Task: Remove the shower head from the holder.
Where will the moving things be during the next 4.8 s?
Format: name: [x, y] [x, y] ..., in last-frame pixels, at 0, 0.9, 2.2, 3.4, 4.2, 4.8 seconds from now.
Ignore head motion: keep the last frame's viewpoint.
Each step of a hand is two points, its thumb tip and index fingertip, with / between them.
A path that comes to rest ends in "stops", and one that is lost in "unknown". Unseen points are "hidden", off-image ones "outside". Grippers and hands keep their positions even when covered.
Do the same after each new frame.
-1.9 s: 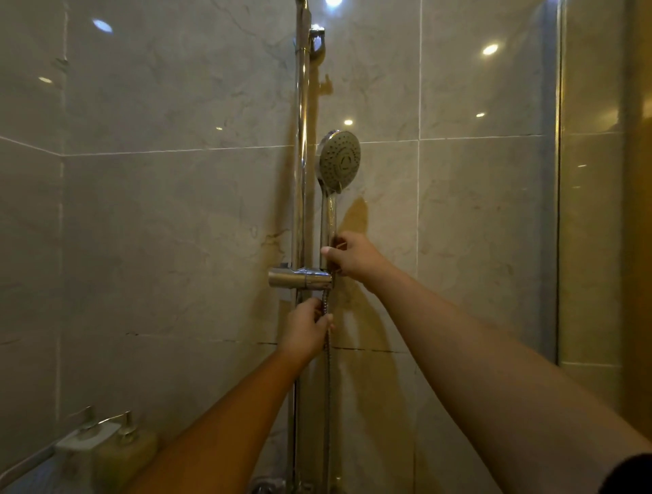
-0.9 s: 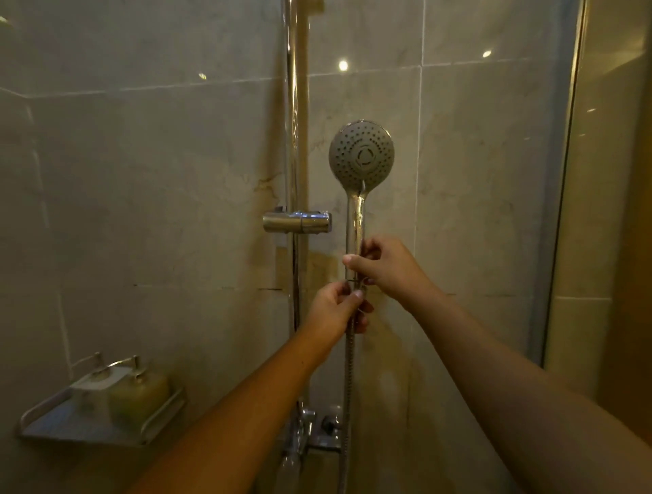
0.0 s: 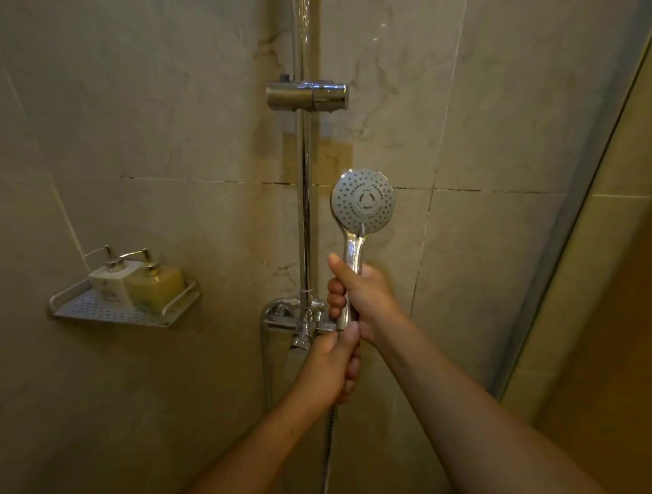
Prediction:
chrome handheld shower head: [356, 240] [359, 233] [371, 216] [377, 239] [377, 251] [344, 224]
flexible metal shower hose: [332, 423] [303, 445] [297, 455] [311, 476] outside [313, 452]
left hand: [355, 321]/[353, 350] [349, 322]/[355, 332] [346, 320]/[344, 340] [364, 335]/[363, 347] [355, 348]/[351, 350] [342, 324]/[337, 350]
right hand: [326, 256]/[340, 274] [317, 249]/[331, 259] [327, 235]/[319, 246] [336, 255]/[349, 263] [331, 262]/[343, 272] [318, 254]/[320, 251]

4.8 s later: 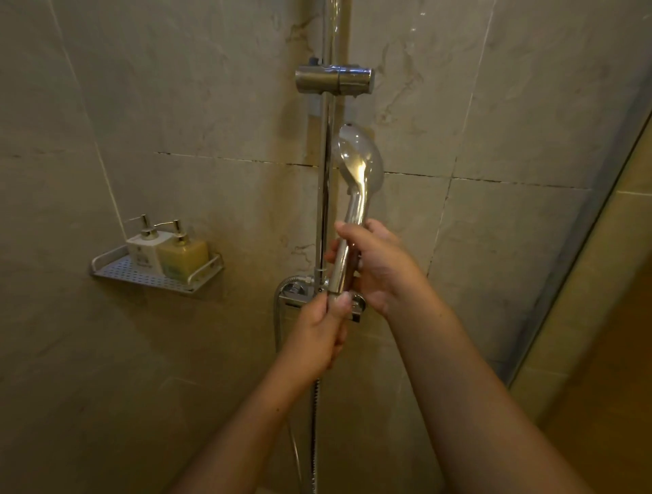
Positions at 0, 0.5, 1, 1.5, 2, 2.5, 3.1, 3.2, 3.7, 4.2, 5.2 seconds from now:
chrome handheld shower head: [359, 200] [380, 174] [383, 188] [389, 172] [383, 197] [386, 190] [403, 198] [400, 199] [397, 205] [457, 156] [414, 156]
flexible metal shower hose: [315, 407] [338, 397] [331, 398] [343, 390] [338, 395] [330, 400] [356, 414] [364, 413] [346, 427] [344, 429] [364, 273]
left hand: [350, 293]/[344, 317] [363, 290]/[361, 316] [369, 293]/[365, 312] [373, 283]/[365, 308] [372, 296]/[363, 316] [368, 290]/[361, 309] [395, 309]/[388, 331] [391, 314]/[383, 335] [385, 312]/[386, 330] [375, 334]/[370, 356] [391, 191]/[390, 155]
right hand: [333, 228]/[336, 227] [354, 192]/[354, 214] [349, 218]/[352, 215] [352, 187]/[348, 194] [348, 213]/[358, 215] [353, 201]/[356, 210] [381, 190]/[390, 223] [389, 188]/[385, 227] [359, 224]/[368, 239] [404, 173]/[421, 197] [381, 189]/[382, 189]

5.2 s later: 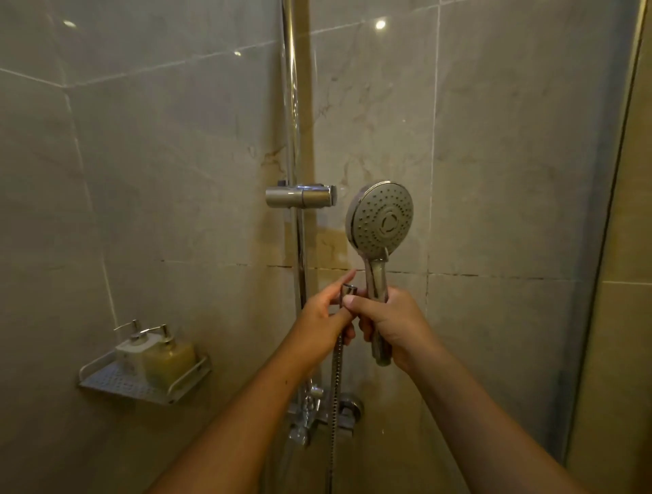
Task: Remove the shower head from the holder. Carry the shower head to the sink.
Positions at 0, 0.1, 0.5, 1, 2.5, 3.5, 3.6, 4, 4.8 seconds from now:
chrome handheld shower head: [376, 265] [376, 251] [368, 149] [347, 106] [406, 248] hidden hidden hidden hidden
flexible metal shower hose: [336, 392] [340, 374] [339, 315] [332, 286] [326, 293] hidden hidden hidden hidden
left hand: [356, 301]/[354, 264] [357, 289]/[355, 252] [341, 234]/[349, 222] [334, 219]/[342, 216] [405, 336]/[403, 317] unknown
right hand: [346, 299]/[348, 299] [346, 285]/[347, 285] [340, 183]/[347, 193] [326, 145]/[336, 150] [391, 277]/[393, 282] unknown

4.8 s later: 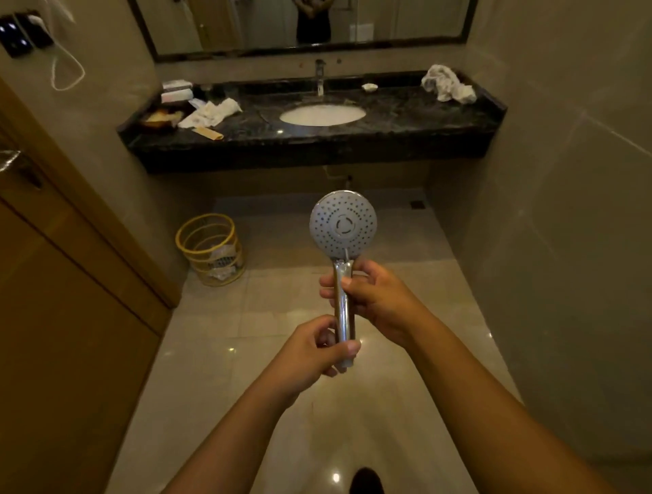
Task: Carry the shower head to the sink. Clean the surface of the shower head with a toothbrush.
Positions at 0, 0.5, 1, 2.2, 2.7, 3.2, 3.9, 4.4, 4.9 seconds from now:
chrome handheld shower head: [343, 266] [367, 179] [323, 117] [292, 84] [256, 94] [244, 105] [256, 106] [270, 97] [270, 92]
slim toothbrush: hidden hidden [264, 116] [264, 116] [263, 116] [263, 116] [280, 106] [284, 89] [283, 88]
left hand: [359, 341]/[354, 332] [364, 226]/[367, 230] [331, 145]/[327, 140] [298, 91]/[297, 92] [261, 97]/[261, 95] [250, 108]/[250, 108] [260, 111]/[260, 109] [272, 100]/[273, 99] [273, 92]/[273, 95]
right hand: [343, 278]/[335, 263] [363, 193]/[360, 187] [322, 125]/[319, 123] [294, 87]/[291, 89] [260, 93]/[258, 99] [258, 112]/[265, 115] [278, 104]/[279, 105] [286, 87]/[283, 90] [282, 83]/[286, 90]

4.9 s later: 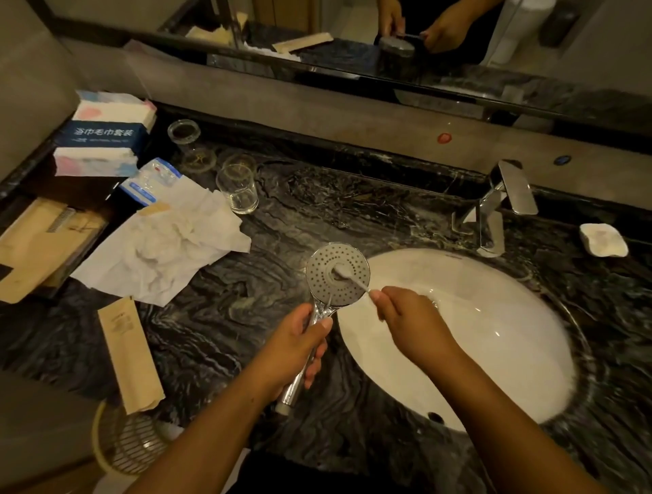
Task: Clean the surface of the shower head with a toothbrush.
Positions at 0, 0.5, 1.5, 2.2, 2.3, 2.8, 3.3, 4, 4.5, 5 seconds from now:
chrome handheld shower head: [323, 312] [331, 314] [331, 328] [331, 324] [332, 327] [335, 324] [327, 327] [329, 322] [329, 321] [333, 326]
slim toothbrush: [371, 292] [375, 291] [389, 291] [356, 318] [364, 310] [371, 296] [376, 294] [379, 306] [374, 318] [372, 343]
left hand: [332, 317]/[330, 325] [339, 320]/[337, 327] [338, 336]/[336, 342] [336, 332]/[339, 334] [336, 336]/[340, 332] [339, 334]/[343, 333] [332, 337]/[334, 340] [335, 330]/[335, 340] [335, 328]/[338, 338] [339, 332]/[341, 337]
right hand: [371, 287]/[378, 316] [374, 284]/[378, 314] [388, 284]/[390, 314] [356, 314]/[361, 339] [363, 305]/[368, 331] [372, 292]/[369, 317] [377, 288]/[379, 316] [382, 301]/[389, 331] [378, 314]/[387, 347] [372, 337]/[387, 370]

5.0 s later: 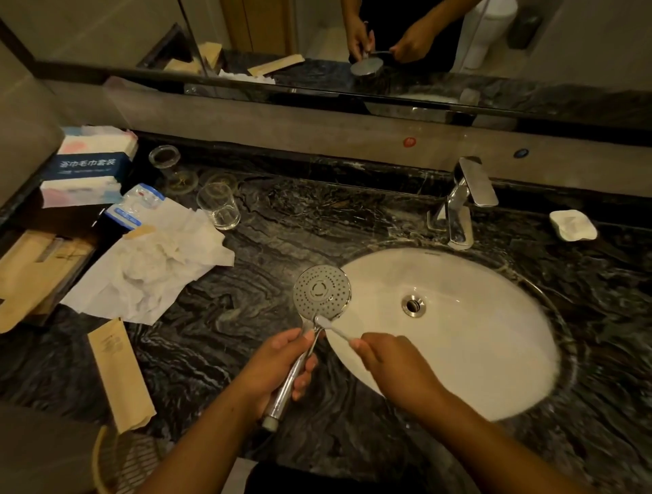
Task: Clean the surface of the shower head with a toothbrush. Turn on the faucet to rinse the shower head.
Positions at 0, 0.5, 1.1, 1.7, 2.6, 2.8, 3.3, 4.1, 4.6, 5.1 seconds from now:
chrome handheld shower head: [312, 327] [315, 330] [315, 332] [246, 343] [236, 335] [237, 333] [268, 322] [476, 332] [451, 307] [444, 296]
slim toothbrush: [351, 341] [357, 342] [361, 309] [315, 294] [299, 304] stops
chrome sink faucet lever: [478, 182] [478, 182] [478, 182] [478, 182] [478, 182] [478, 182] [478, 182] [478, 182] [478, 182] [460, 179]
left hand: [317, 332]/[321, 338] [318, 336]/[327, 345] [322, 338]/[324, 346] [253, 350]/[256, 362] [240, 341]/[246, 353] [240, 338]/[247, 351] [271, 325]/[277, 337] [488, 331]/[493, 343] [459, 308]/[461, 317] [452, 298]/[454, 306]
right hand: [350, 335]/[365, 365] [357, 337]/[370, 368] [359, 302]/[369, 333] [318, 297]/[315, 309] [297, 297]/[304, 303] [293, 300]/[300, 306] [309, 289]/[304, 310] [490, 317]/[482, 318] [496, 184]/[503, 171] [459, 190]/[468, 150]

